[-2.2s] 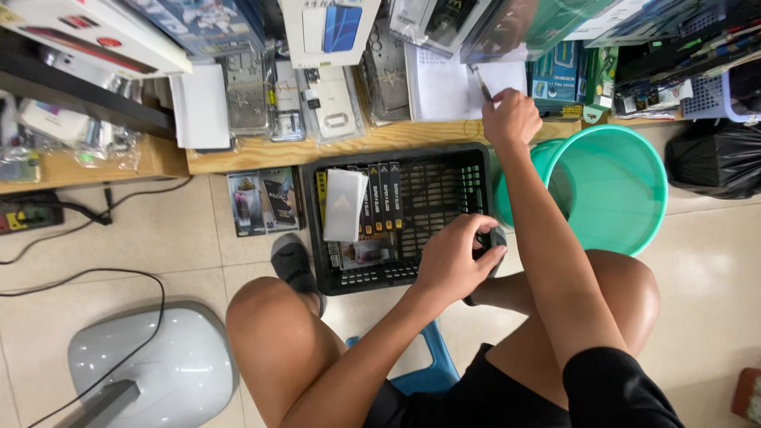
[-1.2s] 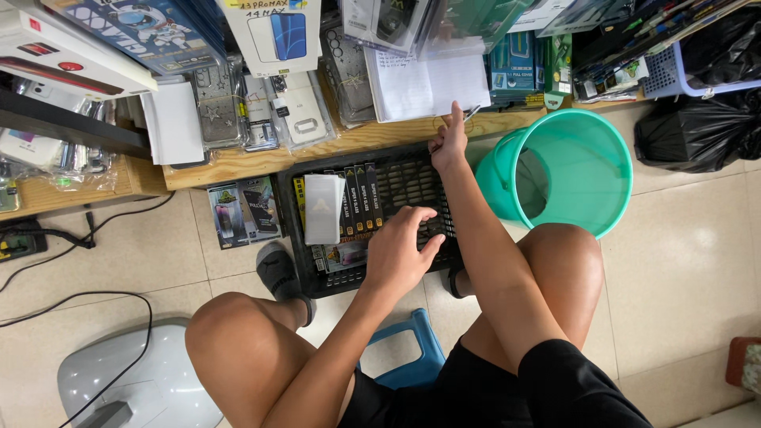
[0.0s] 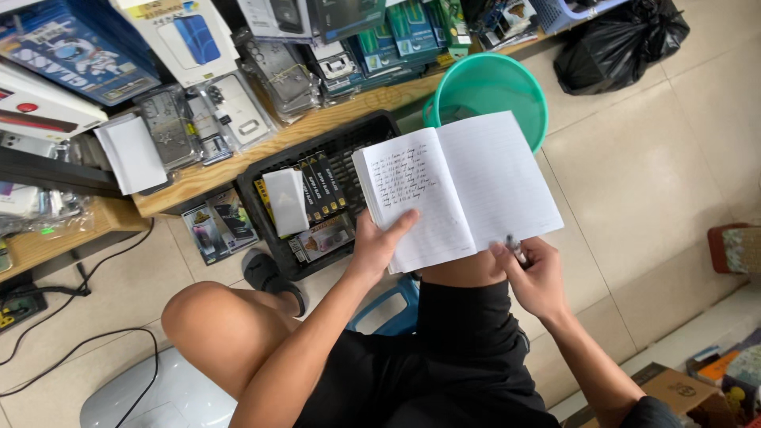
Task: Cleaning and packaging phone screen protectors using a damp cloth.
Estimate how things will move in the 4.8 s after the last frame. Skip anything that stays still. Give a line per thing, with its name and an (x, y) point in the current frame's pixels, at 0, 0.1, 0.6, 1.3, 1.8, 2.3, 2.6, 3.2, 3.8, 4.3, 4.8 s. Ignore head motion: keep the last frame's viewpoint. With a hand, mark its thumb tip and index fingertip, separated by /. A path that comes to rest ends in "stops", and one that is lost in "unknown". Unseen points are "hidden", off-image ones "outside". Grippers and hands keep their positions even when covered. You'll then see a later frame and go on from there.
ballpoint pen: (516, 251) (525, 266) (544, 197) (488, 193) (473, 194) (471, 196) (465, 197) (467, 199) (463, 198) (464, 199) (471, 197)
open lined notebook: (458, 190) (470, 199) (455, 207) (450, 192) (447, 189) (447, 190) (445, 189) (444, 189) (443, 188) stops
left hand: (428, 209)/(411, 200) (444, 218)/(429, 211) (447, 217)/(436, 220) (446, 216)/(438, 212) (444, 217)/(435, 209) (441, 219)/(436, 212) (443, 218)/(435, 213) stops
right hand: (500, 247)/(514, 270) (508, 268)/(519, 283) (531, 196)/(486, 204) (457, 203)/(461, 208) (452, 208)/(456, 211) (451, 210)/(456, 213) (449, 209)/(454, 213) (454, 209)/(459, 213) (454, 207)/(457, 212) (454, 209)/(458, 213) (464, 203)/(468, 209)

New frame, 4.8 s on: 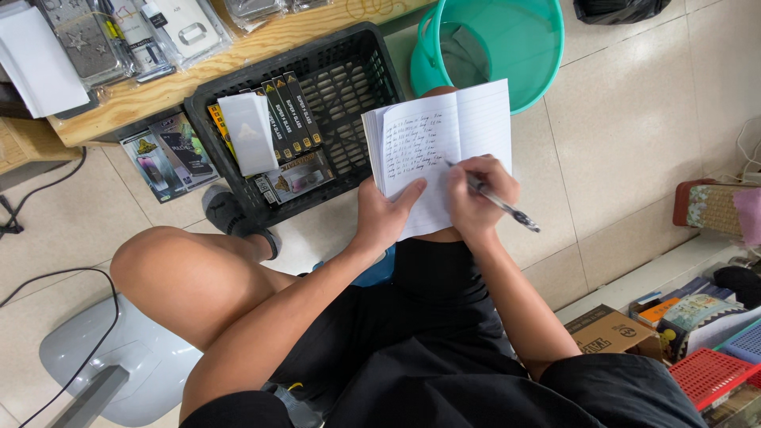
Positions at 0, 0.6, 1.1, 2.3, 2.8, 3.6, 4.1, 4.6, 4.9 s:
ballpoint pen: (493, 197) (500, 160) (454, 174) (381, 26) outside stops
open lined notebook: (440, 158) (443, 169) (444, 173) (363, 19) outside outside stops
screen protector box labeled A58: (298, 178) (298, 178) (298, 178) (298, 178) (298, 178) (293, 184) (305, 172) (288, 42) (303, 115)
left hand: (430, 179)/(420, 177) (421, 184)/(410, 182) (412, 196)/(405, 175) (320, 118)/(291, 112) (352, 120)/(331, 109) (380, 157)/(376, 148) (362, 145)/(358, 138) (242, 75)/(162, 41) (281, 101)/(244, 66)
right hand: (459, 164)/(462, 171) (504, 147)/(496, 162) (443, 278)/(431, 279) (395, 35)/(400, 49) outside (298, 174)/(321, 163) (305, 166)/(332, 171) (351, 86)/(358, 85) (389, 56)/(354, 13)

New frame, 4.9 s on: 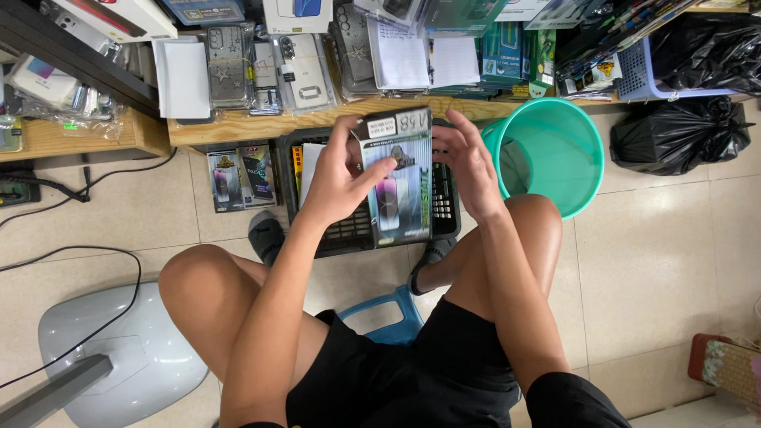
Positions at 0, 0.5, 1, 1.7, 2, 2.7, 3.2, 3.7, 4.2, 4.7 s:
screen protector box labeled A58: (397, 176) (390, 167) (389, 164) (379, 159) (395, 154) (374, 169) (306, 143) (232, 156) (250, 151) (256, 148)
left hand: (392, 161)/(371, 130) (380, 138)/(362, 110) (385, 142)/(367, 108) (412, 160)/(357, 112) (426, 181)/(386, 116) (416, 194)/(400, 131) (351, 165)/(259, 103) (289, 170)/(157, 128) (303, 166)/(179, 122) (309, 163)/(190, 117)
right hand: (476, 152)/(452, 114) (420, 166)/(447, 132) (400, 179)/(426, 130) (400, 178)/(409, 149) (432, 156)/(413, 144) (399, 170)/(408, 154) (370, 164)/(360, 168) (322, 201)/(320, 201) (342, 208)/(339, 208) (375, 223)/(371, 224)

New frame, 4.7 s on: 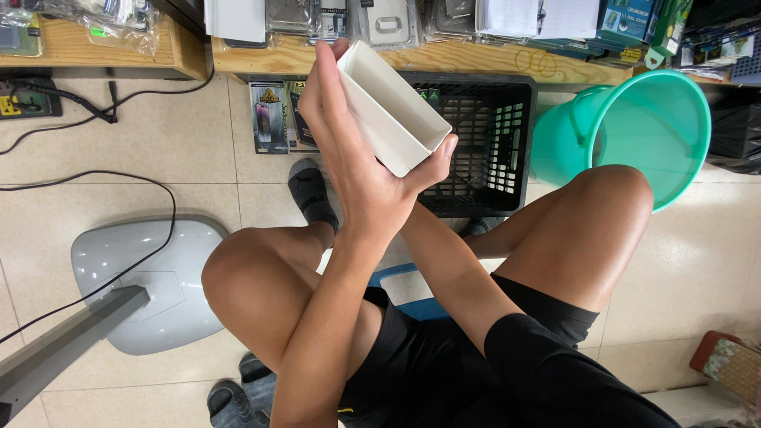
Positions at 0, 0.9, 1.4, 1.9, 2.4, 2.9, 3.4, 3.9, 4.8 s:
screen protector box labeled A58: (390, 109) (379, 107) (455, 125) (529, 149) (572, 157) (591, 147) (549, 119) (564, 137) (516, 130)
stack of white-sleeved screen protectors: hidden hidden (494, 68) (650, 100) (654, 122) (609, 132) (540, 87) hidden hidden
left hand: (456, 140)/(318, 57) (449, 137)/(309, 50) (486, 160)/(432, 61) (534, 182)/(555, 97) (589, 182)/(599, 100) (588, 169)/(589, 85) (575, 131)/(524, 30) (565, 121)/(545, 63) (511, 96)/(475, 75)
right hand: (435, 187)/(430, 188) (417, 124)/(413, 126) (475, 91)/(480, 90) (620, 91)/(616, 104) (591, 135)/(618, 127) (609, 155)/(644, 108) (528, 181)/(571, 111) (576, 148)/(605, 119) (522, 149)/(561, 115)

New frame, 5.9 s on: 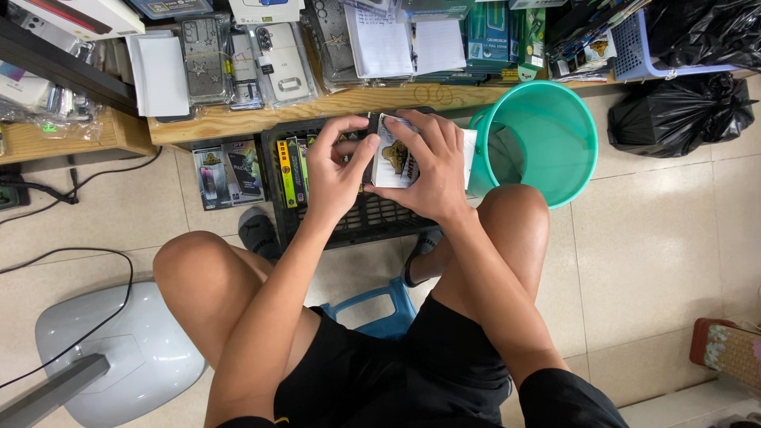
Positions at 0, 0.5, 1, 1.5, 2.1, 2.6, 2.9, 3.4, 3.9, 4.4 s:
screen protector box labeled A58: (416, 156) (417, 160) (418, 159) (421, 156) (387, 118) (379, 124) (309, 150) (265, 156) (230, 179) (204, 198)
left hand: (373, 141)/(366, 125) (376, 143)/(371, 126) (377, 143)/(373, 126) (382, 148)/(387, 120) (333, 131)/(320, 94) (326, 147)/(299, 105) (265, 141)/(273, 118) (211, 163)/(165, 133) (193, 170)/(158, 144) (239, 182)/(235, 152)
right hand: (367, 185)/(385, 123) (364, 183)/(385, 125) (360, 185)/(391, 118) (370, 174)/(401, 113) (404, 146)/(442, 87) (418, 135)/(435, 94) (346, 184)/(327, 176) (304, 202)/(300, 185) (237, 216)/(250, 221) (198, 218)/(207, 222)

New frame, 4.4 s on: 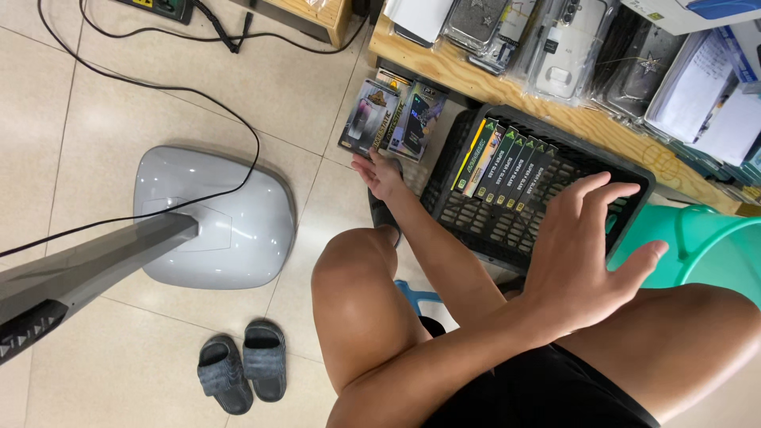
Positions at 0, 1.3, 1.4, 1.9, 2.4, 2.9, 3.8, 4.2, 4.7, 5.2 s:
screen protector box labeled A58: (370, 118) (381, 92) (381, 92) (381, 92) (381, 92) (381, 92) (381, 92) (381, 92) hidden hidden
green plastic bucket: (696, 250) (696, 250) (696, 250) (696, 250) (692, 267) (686, 273) (668, 270) stops
gray damp cloth: (711, 270) (711, 270) (711, 270) (711, 270) (711, 270) (711, 270) (673, 259) (693, 246) (701, 272) (668, 262)
left hand: (660, 248)/(636, 189) (747, 299)/(749, 266) (746, 297)/(749, 269) (718, 291)/(719, 273) (689, 270)/(694, 260) (642, 275)/(641, 266) (692, 258)/(681, 253) (679, 237)/(652, 232) (686, 247)/(668, 254) (667, 241)/(645, 246)
right hand: (369, 143)/(365, 146) (537, 221)/(531, 204) (606, 248)/(609, 230) (664, 293)/(688, 285) (660, 290)/(668, 282) (675, 266)/(653, 257) (622, 246)/(613, 251) (649, 244)/(628, 249) (710, 260)/(678, 276) (690, 249)/(669, 254)

